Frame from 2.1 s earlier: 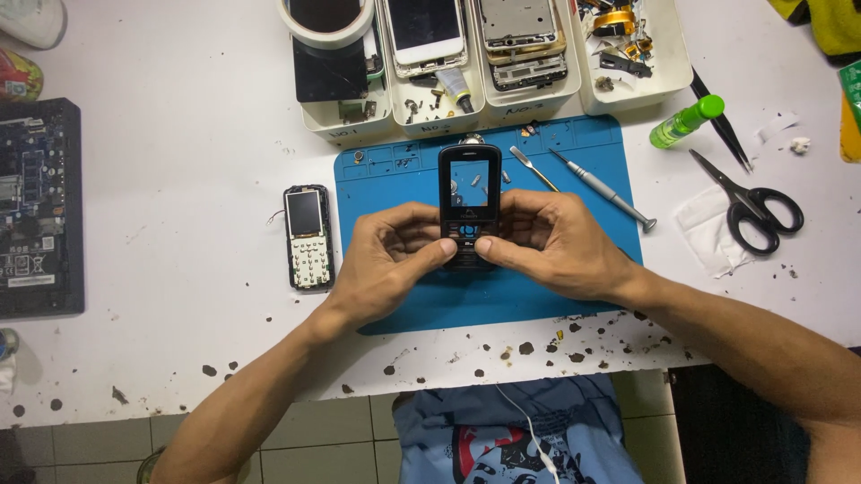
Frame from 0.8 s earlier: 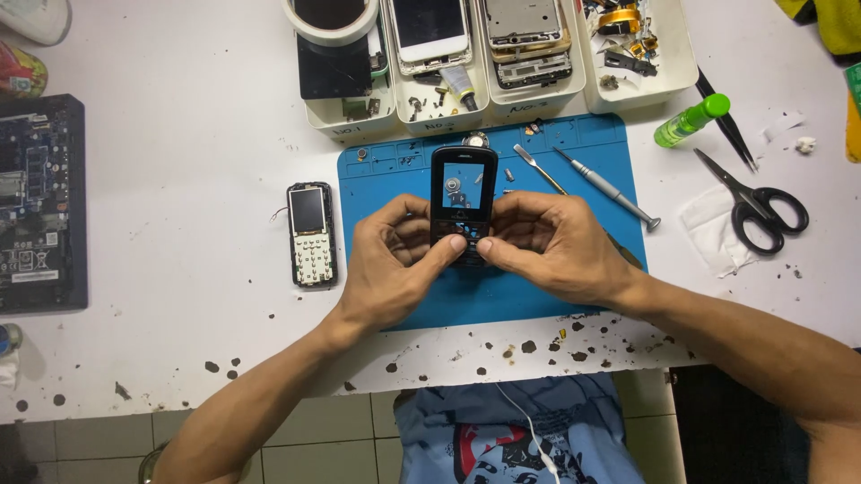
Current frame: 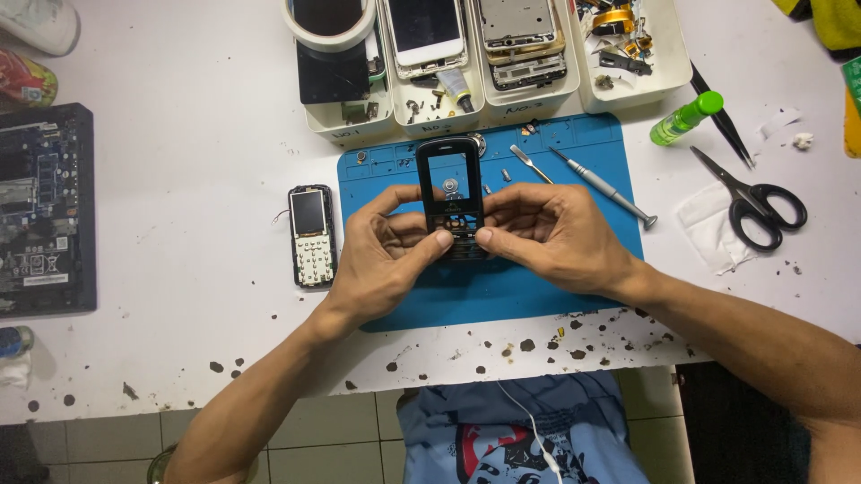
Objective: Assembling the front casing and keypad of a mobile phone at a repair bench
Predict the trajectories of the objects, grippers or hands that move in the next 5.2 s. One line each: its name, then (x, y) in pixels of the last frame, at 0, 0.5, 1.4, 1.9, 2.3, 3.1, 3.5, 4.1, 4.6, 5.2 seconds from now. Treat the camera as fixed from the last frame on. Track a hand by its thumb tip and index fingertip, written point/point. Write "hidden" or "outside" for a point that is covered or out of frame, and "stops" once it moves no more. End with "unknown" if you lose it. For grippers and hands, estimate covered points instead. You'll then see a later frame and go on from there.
black phone front casing: (452, 200) (450, 206) (455, 191) (449, 209) (451, 200) (465, 198) (454, 190) (465, 203) (472, 199) (464, 198)
left hand: (446, 237)/(443, 198) (462, 243)/(429, 204) (446, 242)/(448, 198) (461, 249)/(443, 219) (454, 241)/(450, 213) (444, 241)/(454, 207) (435, 233)/(441, 203) (452, 243)/(449, 215) (450, 226)/(455, 203) (443, 231)/(449, 211)
right hand: (483, 236)/(474, 213) (479, 242)/(471, 220) (489, 223)/(480, 201) (483, 244)/(474, 220) (485, 234)/(477, 213) (487, 234)/(487, 212) (495, 224)/(484, 203) (492, 232)/(490, 216) (477, 235)/(476, 212) (490, 234)/(473, 193)

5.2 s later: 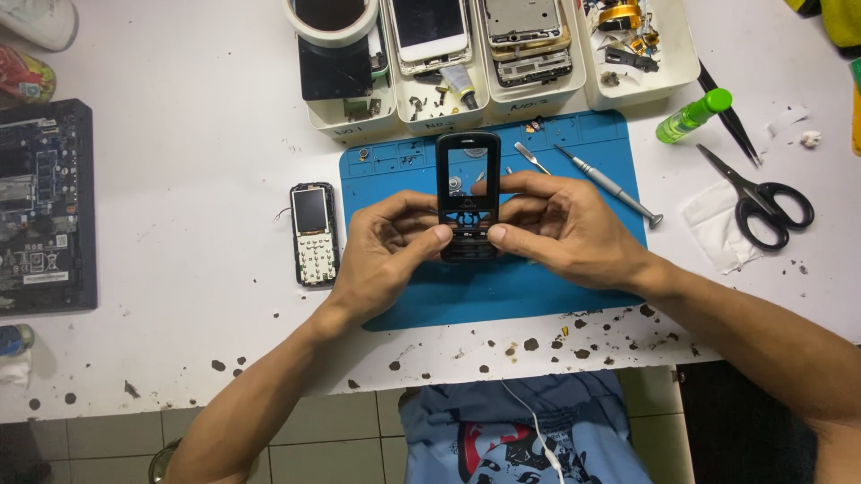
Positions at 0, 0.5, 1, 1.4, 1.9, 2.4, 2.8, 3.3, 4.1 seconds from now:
black phone front casing: (468, 196) (453, 186) (452, 184) (449, 189) (449, 190) (447, 197) (446, 192) (464, 204) (468, 207)
left hand: (447, 230)/(453, 209) (441, 225)/(443, 202) (444, 222)/(445, 201) (447, 230)/(446, 207) (448, 227)/(450, 204) (449, 233)/(440, 214) (451, 229)/(448, 210) (463, 239)/(462, 219) (467, 241)/(460, 229)
right hand: (495, 232)/(478, 191) (499, 225)/(486, 190) (499, 228)/(486, 196) (498, 230)/(484, 200) (498, 230)/(484, 199) (487, 243)/(475, 212) (490, 233)/(479, 205) (486, 236)/(480, 212) (480, 245)/(481, 231)

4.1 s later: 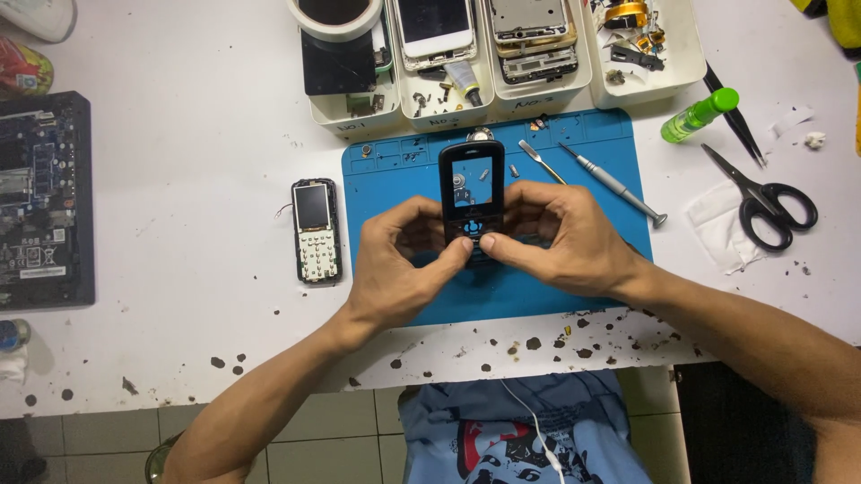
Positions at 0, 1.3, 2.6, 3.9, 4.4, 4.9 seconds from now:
black phone front casing: (472, 204) (456, 202) (457, 254) (440, 249) (443, 249) (456, 250)
left hand: (470, 238)/(464, 227) (467, 239)/(459, 211) (446, 293)/(468, 217) (445, 272)/(463, 248) (446, 275)/(455, 254) (452, 276)/(468, 264)
right hand: (484, 243)/(485, 229) (487, 242)/(474, 215) (490, 241)/(468, 224) (575, 142)/(573, 113) (548, 185)/(545, 158) (499, 246)/(475, 217)

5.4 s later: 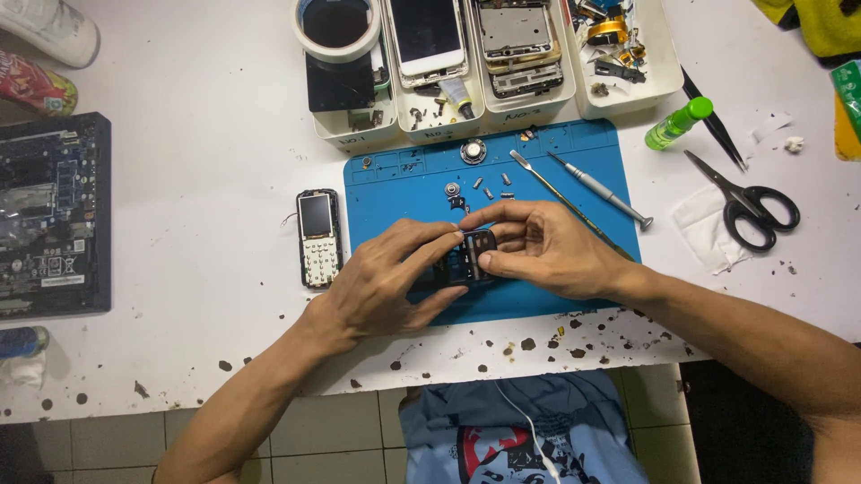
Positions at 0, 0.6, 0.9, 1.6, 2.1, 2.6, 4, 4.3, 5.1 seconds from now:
black phone front casing: (449, 261) (420, 245) (423, 251) (437, 248) (458, 257) (460, 263) (432, 251) stops
left hand: (460, 283)/(463, 239) (439, 271)/(437, 225) (437, 277)/(442, 232) (446, 269)/(439, 225) (467, 276)/(468, 245) (473, 283)/(467, 257) (439, 257)/(440, 233) (425, 231)/(433, 208) (430, 216)/(442, 207)
right hand: (481, 264)/(457, 223) (551, 173)/(541, 155) (538, 170)/(539, 157) (501, 232)/(484, 183) (481, 276)/(463, 199) (482, 253)/(465, 208) (527, 213)/(512, 197) (525, 215)/(511, 195) (531, 193)/(522, 174)

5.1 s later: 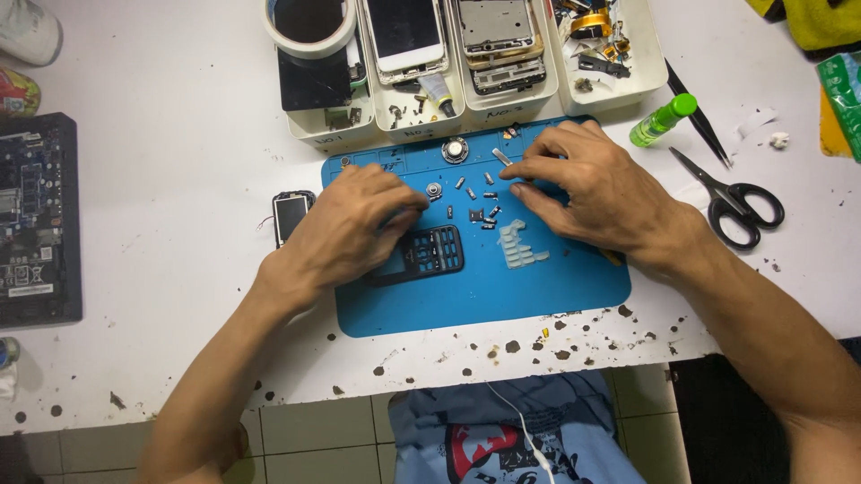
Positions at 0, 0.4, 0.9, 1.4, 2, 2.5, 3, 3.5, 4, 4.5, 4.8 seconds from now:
black angular function key piece: hidden hidden (433, 194) (432, 194) (434, 194) (417, 199) (399, 205) stops
small oblong keypad button: (491, 195) (491, 195) (491, 195) (491, 195) (491, 195) (491, 195) (491, 195) (490, 196) (489, 197) (482, 212) (477, 221)
left hand: (411, 217)/(423, 207) (403, 214)/(408, 198) (420, 197)/(440, 179) (422, 196)/(430, 182) (428, 198)/(436, 183) (419, 192)/(435, 164) (351, 183)/(345, 179) (383, 220)/(376, 211) (388, 229)/(391, 214) (388, 230)/(393, 217) (400, 245)/(404, 222)
right hand: (515, 192)/(505, 173) (516, 188)/(506, 169) (512, 191)/(502, 176) (513, 193)/(504, 173) (517, 188)/(507, 167) (534, 160)/(525, 127) (522, 191)/(512, 171) (500, 208)/(484, 188) (493, 205)/(494, 198) (510, 180)/(502, 166) (506, 190)/(493, 181)

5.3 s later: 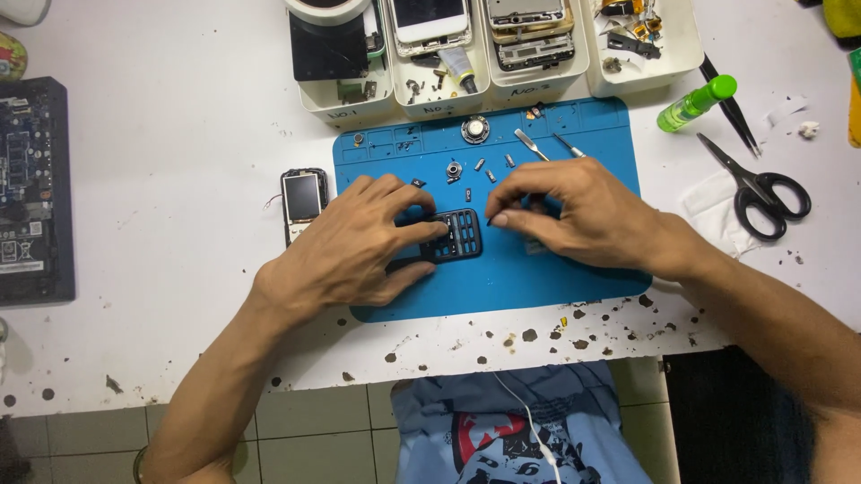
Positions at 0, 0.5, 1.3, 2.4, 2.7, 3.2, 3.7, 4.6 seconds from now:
small oblong keypad button: (491, 222) (455, 237) hidden (457, 245) stops
right hand: (498, 226)/(489, 218) (467, 251)/(454, 231) (459, 248)/(451, 242) (480, 243)/(464, 227) (482, 256)/(462, 244) (481, 260)/(469, 247) stops

